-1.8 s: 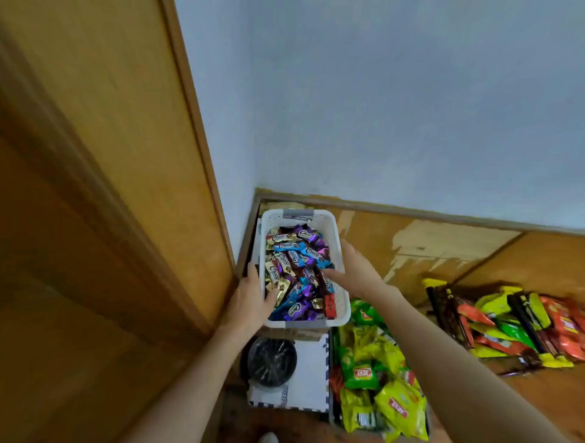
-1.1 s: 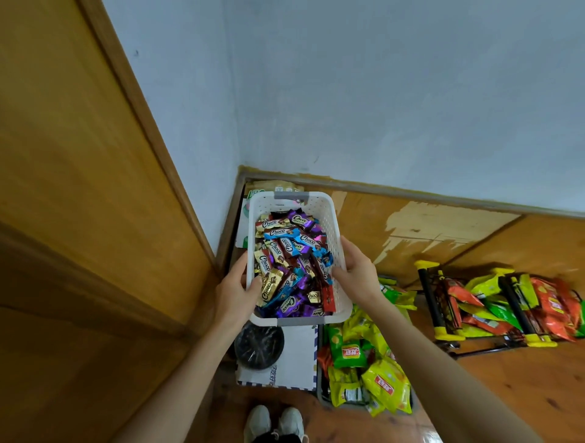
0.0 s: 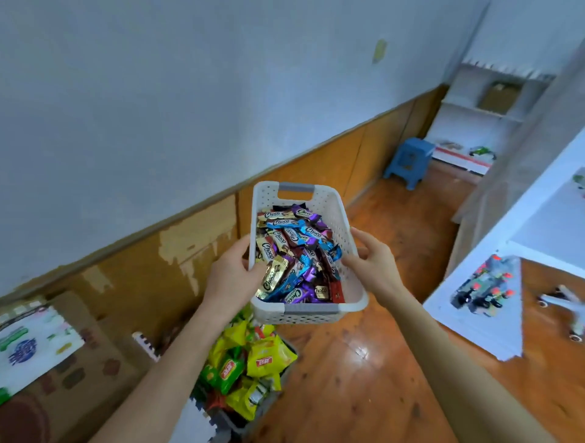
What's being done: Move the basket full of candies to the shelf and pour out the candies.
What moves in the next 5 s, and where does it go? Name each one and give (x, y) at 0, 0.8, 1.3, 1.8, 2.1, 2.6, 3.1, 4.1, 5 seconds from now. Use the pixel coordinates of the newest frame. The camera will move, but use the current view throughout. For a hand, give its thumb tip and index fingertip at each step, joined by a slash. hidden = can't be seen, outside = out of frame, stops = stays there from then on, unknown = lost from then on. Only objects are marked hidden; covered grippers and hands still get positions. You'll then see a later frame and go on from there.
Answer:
white perforated plastic basket: (304, 253) outside outside outside outside outside outside outside outside
heap of assorted wrapped candies: (298, 256) outside outside outside outside outside outside outside outside
left hand: (264, 260)/(261, 229) outside outside outside outside outside outside outside outside
right hand: (341, 253)/(345, 226) outside outside outside outside outside outside outside outside

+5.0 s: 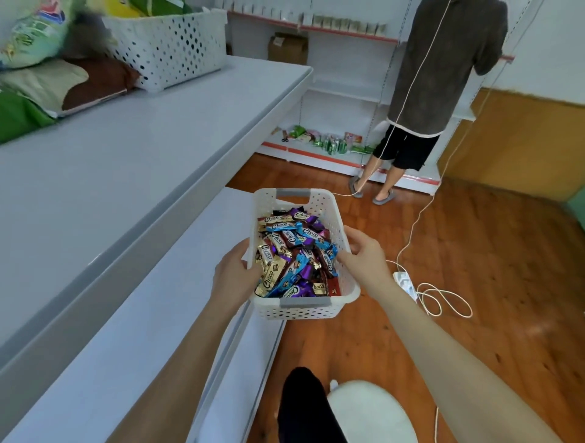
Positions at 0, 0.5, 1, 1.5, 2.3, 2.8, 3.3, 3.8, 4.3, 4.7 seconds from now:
white perforated plastic basket: (301, 253) (295, 203) (290, 175) (277, 176) (262, 193) (230, 231) (210, 242) (216, 254) (214, 266) (194, 268)
heap of assorted wrapped candies: (296, 255) (291, 207) (286, 183) (273, 183) (257, 202) (227, 240) (207, 246) (217, 257) (214, 269) (201, 272)
left hand: (262, 256)/(256, 237) (270, 208)/(259, 193) (270, 185)/(259, 174) (257, 185)/(251, 176) (257, 210)/(239, 204) (228, 254)/(206, 248) (208, 267)/(184, 262) (213, 280)/(191, 277) (215, 288)/(204, 289) (197, 298)/(164, 309)
right hand: (337, 250)/(336, 224) (323, 196)/(321, 177) (314, 170)/(306, 155) (297, 168)/(293, 154) (277, 181)/(262, 172) (245, 214)/(228, 204) (226, 224)/(206, 216) (228, 232)/(213, 218) (237, 241)/(233, 238) (223, 227)/(218, 228)

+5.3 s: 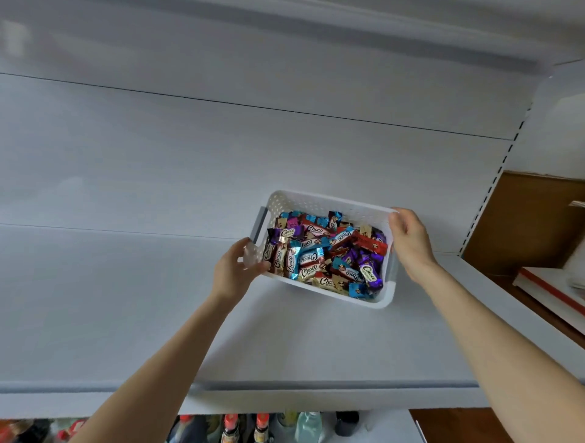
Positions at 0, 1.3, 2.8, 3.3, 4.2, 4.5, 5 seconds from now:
white perforated plastic basket: (324, 248) (297, 245) (290, 193) (290, 188) (287, 205) (293, 205) (284, 202)
heap of assorted wrapped candies: (324, 254) (292, 270) (285, 289) stops
purple wrapped candy: hidden hidden (324, 208) (329, 202) (318, 228) (314, 260) (306, 318)
left hand: (269, 261)/(249, 237) (223, 247)/(228, 226) (212, 216)/(215, 201) (211, 216)/(213, 203) (214, 207)/(217, 203) (214, 205)/(218, 199) (210, 211)/(213, 205)
right hand: (393, 212)/(386, 209) (353, 257)/(352, 239) (349, 217)/(349, 206) (355, 213)/(357, 203) (340, 222)/(344, 206) (294, 233)/(305, 222) (322, 243)/(324, 225)

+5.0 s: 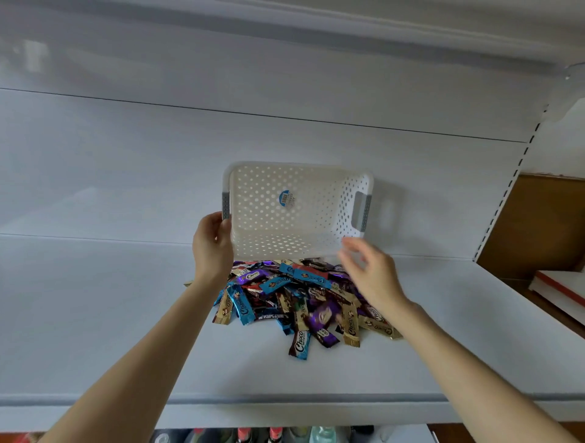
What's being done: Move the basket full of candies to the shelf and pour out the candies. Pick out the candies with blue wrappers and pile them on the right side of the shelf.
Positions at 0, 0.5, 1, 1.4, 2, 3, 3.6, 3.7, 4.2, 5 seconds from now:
white perforated plastic basket: (296, 210) (366, 222) outside outside outside outside outside stops
left hand: (224, 220)/(227, 214) (275, 229)/(280, 227) outside outside outside outside outside outside outside (311, 324)/(305, 326)
right hand: (337, 252)/(339, 233) (470, 252)/(463, 250) outside outside outside outside outside outside outside (348, 304)/(345, 297)

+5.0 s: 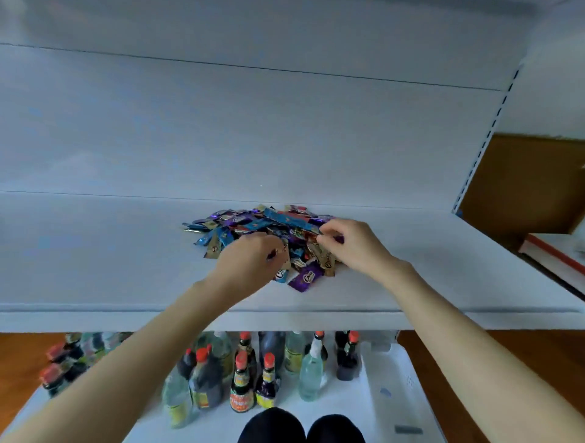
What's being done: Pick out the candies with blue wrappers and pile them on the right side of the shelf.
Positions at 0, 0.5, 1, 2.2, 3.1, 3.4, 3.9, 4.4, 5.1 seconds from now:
bunch of blue wrapped candies: (291, 220) (281, 215) (271, 199) (233, 216) (240, 207) (234, 208) (237, 201) (174, 218) (157, 213)
left hand: (284, 248)/(281, 252) (270, 218)/(256, 218) (275, 198)/(274, 204) (237, 210)/(241, 216) (243, 200)/(247, 203) (243, 195)/(241, 207) (246, 194)/(244, 202) (193, 213)/(190, 216) (166, 206)/(166, 206)
right hand: (319, 234)/(318, 231) (290, 217)/(288, 211) (277, 209)/(279, 197) (268, 230)/(276, 233) (291, 222)/(292, 225) (285, 215)/(287, 220) (270, 207)/(266, 211) (226, 245)/(242, 240) (200, 223)/(201, 223)

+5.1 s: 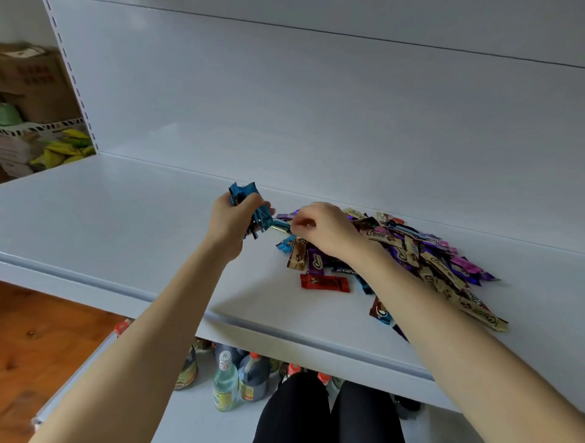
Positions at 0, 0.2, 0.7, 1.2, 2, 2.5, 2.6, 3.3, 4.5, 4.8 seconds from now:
bunch of blue wrapped candies: (250, 207) (241, 210) (237, 212) (251, 207) (272, 207) (315, 217) (331, 217) (472, 233) outside outside
left hand: (260, 200)/(260, 200) (252, 203)/(254, 200) (252, 205)/(253, 207) (265, 201)/(259, 202) (290, 191)/(284, 194) (315, 200)/(322, 199) (332, 196)/(338, 194) (466, 209)/(459, 219) (564, 312)/(537, 291) (508, 302)/(483, 286)
right hand: (291, 224)/(290, 224) (276, 227)/(286, 224) (288, 224)/(285, 218) (282, 232)/(283, 223) (295, 190)/(293, 194) (304, 229)/(312, 196) (318, 233)/(324, 197) (448, 256)/(452, 218) outside (541, 277)/(529, 274)

